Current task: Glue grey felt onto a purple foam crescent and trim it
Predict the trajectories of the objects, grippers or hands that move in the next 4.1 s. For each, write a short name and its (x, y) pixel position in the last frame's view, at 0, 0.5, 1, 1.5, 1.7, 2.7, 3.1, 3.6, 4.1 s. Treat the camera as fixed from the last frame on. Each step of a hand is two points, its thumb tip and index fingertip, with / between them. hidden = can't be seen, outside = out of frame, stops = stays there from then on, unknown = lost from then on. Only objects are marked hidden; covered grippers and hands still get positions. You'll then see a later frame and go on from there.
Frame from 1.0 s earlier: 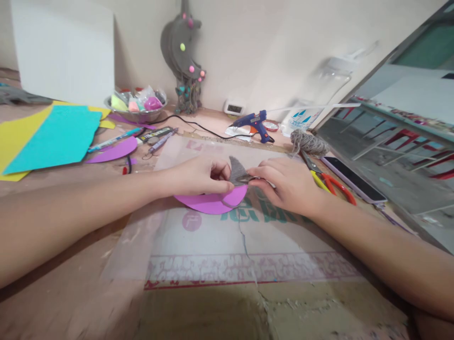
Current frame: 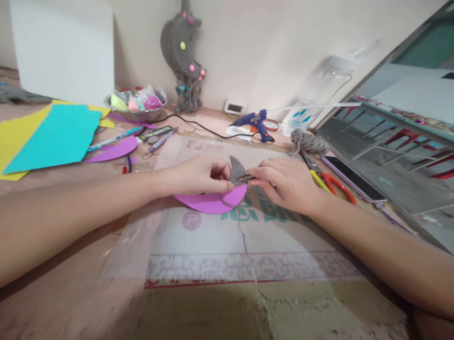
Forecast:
purple foam crescent with grey wrapping: (223, 200) (224, 198) (223, 199) (223, 200) (222, 200) (223, 200) (228, 195) (229, 175) (232, 175)
small metal thread snips: (246, 178) (248, 176) (248, 177) (247, 178) (248, 178) (248, 177) (261, 161) (253, 163) (253, 163)
left hand: (232, 189)/(223, 188) (233, 187)/(226, 186) (232, 187)/(225, 186) (233, 187)/(224, 185) (233, 188)/(224, 185) (233, 187)/(227, 186) (235, 182)/(228, 182) (230, 152)/(215, 166) (228, 151)/(218, 163)
right hand: (252, 182)/(250, 175) (251, 182)/(249, 174) (250, 183)/(250, 175) (249, 183)/(250, 176) (250, 182)/(250, 176) (249, 183)/(250, 175) (258, 168)/(254, 157) (253, 141)/(253, 139) (249, 129)/(253, 128)

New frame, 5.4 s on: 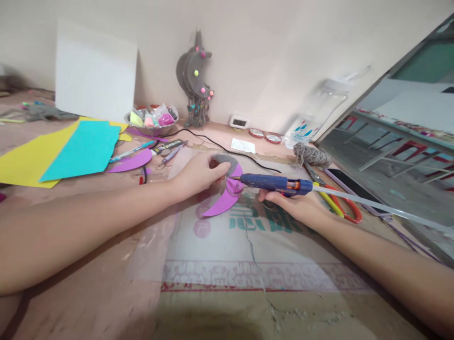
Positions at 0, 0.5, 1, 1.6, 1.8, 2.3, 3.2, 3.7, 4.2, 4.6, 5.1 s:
blue hot glue gun: (275, 183) (274, 184) (274, 185) (275, 182) (276, 181) (276, 180) (278, 178) (279, 177) (280, 175) stops
right hand: (262, 192)/(264, 197) (260, 192)/(265, 197) (258, 194)/(265, 198) (262, 189)/(270, 194) (263, 189)/(271, 194) (262, 189)/(266, 191) (263, 185)/(261, 182) (263, 183)/(260, 180) (266, 181)/(266, 180) (266, 179)/(268, 178) (267, 177)/(265, 174)

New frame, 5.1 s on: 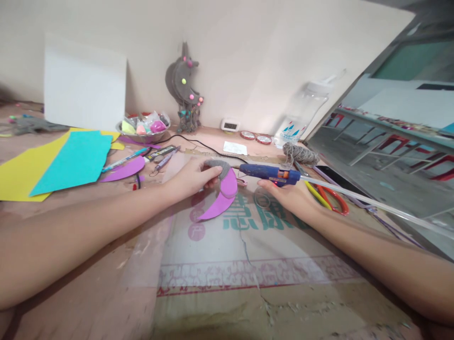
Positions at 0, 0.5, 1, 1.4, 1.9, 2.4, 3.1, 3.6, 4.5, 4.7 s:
blue hot glue gun: (270, 173) (275, 170) (272, 171) (283, 154) (263, 130) (251, 139) (245, 157) (245, 157) (251, 139) (250, 139)
right hand: (256, 177)/(256, 175) (263, 175)/(264, 182) (261, 177)/(260, 179) (272, 161)/(267, 174) (257, 136)/(258, 143) (255, 146)/(257, 148) (260, 156)/(259, 156) (255, 161)/(250, 155) (259, 148)/(256, 142) (259, 147)/(257, 141)

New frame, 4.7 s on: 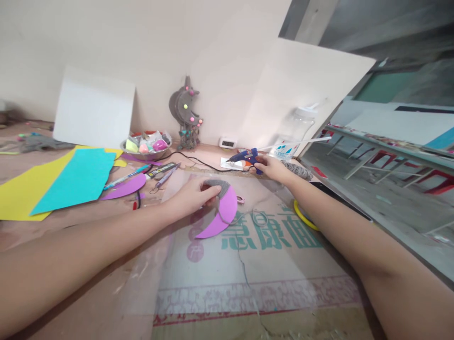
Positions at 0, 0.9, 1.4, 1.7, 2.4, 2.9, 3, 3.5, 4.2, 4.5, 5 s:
purple foam crescent with grey wrapping: (226, 208) (225, 200) (228, 216) (226, 210) (227, 220) (230, 224) (230, 224) (231, 228) (233, 232) (231, 214) (231, 216)
left hand: (220, 189)/(213, 199) (220, 181)/(212, 192) (224, 196)/(217, 206) (221, 190)/(213, 203) (223, 198)/(214, 209) (223, 204)/(215, 212) (225, 205)/(216, 213) (228, 209)/(219, 216) (231, 210)/(217, 217) (226, 194)/(215, 203) (226, 196)/(224, 200)
right hand: (255, 164)/(253, 158) (235, 217)/(236, 211) (241, 192)/(239, 197) (247, 189)/(247, 193) (242, 193)/(242, 198) (243, 192)/(241, 198) (243, 193)/(241, 198) (243, 193)/(242, 198) (243, 192)/(242, 196) (262, 175)/(264, 180) (234, 201)/(233, 204)

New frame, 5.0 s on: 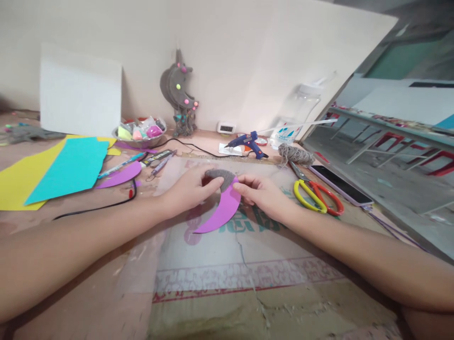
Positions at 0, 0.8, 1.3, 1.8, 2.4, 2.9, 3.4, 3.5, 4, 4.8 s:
left hand: (223, 180)/(221, 184) (222, 183)/(221, 187) (218, 175)/(214, 182) (217, 175)/(207, 185) (221, 181)/(213, 189) (223, 186)/(214, 194) (224, 190)/(213, 199) (224, 190)/(214, 198) (217, 178)/(209, 188) (220, 178)/(209, 188)
right hand: (231, 185)/(231, 188) (234, 189)/(235, 191) (253, 159)/(249, 163) (276, 145)/(277, 148) (243, 177)/(240, 162) (236, 182)/(236, 183) (237, 179)/(237, 183) (237, 177)/(236, 181) (249, 164)/(246, 163) (241, 175)/(240, 179)

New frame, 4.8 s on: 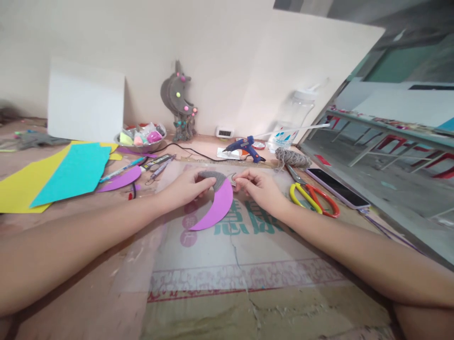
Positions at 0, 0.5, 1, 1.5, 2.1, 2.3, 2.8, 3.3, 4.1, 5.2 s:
purple foam crescent with grey wrapping: (222, 200) (222, 199) (223, 199) (223, 200) (223, 200) (222, 200) (223, 194) (225, 187) (221, 188) (221, 190)
left hand: (216, 181)/(205, 191) (217, 179)/(205, 191) (217, 181)/(207, 191) (217, 181)/(206, 193) (216, 181)/(207, 190) (215, 180)/(206, 190) (216, 176)/(205, 188) (215, 170)/(204, 183) (213, 169)/(212, 176) (214, 171)/(212, 178)
right hand: (236, 178)/(235, 183) (235, 180)/(232, 181) (239, 180)/(230, 181) (234, 179)/(235, 189) (236, 177)/(240, 180) (250, 165)/(251, 162) (237, 177)/(236, 178) (236, 176)/(241, 191) (254, 171)/(269, 189) (265, 171)/(280, 198)

